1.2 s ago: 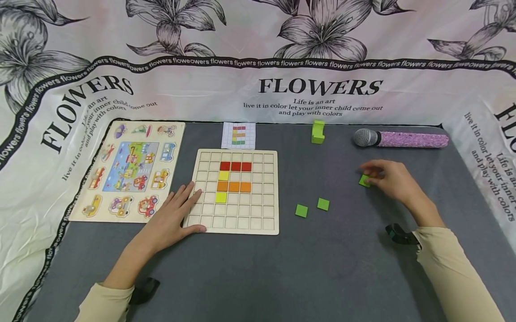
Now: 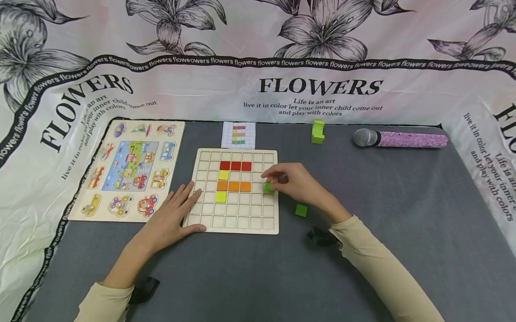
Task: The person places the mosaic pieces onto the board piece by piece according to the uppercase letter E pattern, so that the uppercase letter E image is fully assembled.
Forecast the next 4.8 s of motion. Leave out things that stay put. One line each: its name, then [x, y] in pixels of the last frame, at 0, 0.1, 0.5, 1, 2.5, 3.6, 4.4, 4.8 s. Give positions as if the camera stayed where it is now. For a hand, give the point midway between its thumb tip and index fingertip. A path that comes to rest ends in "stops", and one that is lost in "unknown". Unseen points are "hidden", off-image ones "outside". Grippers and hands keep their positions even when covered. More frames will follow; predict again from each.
green square mosaic tile: [268, 188] [259, 191] [229, 201] [219, 208] stops
green square mosaic tile: [323, 204] [323, 204] [323, 204] [323, 204] [323, 205] [300, 200] [233, 206] [231, 209]
right hand: [270, 184] [260, 186] [230, 195] [219, 204] [316, 195] [300, 195] [233, 202] [230, 206]

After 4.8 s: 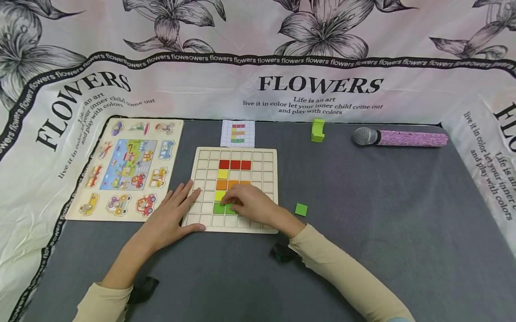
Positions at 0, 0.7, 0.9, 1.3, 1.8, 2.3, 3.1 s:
green square mosaic tile: [302, 209] [302, 209] [302, 209] [301, 210] [295, 212] [269, 209] hidden
right hand: [230, 206] [267, 196] [287, 198] [299, 205] [293, 206] [267, 204] unknown

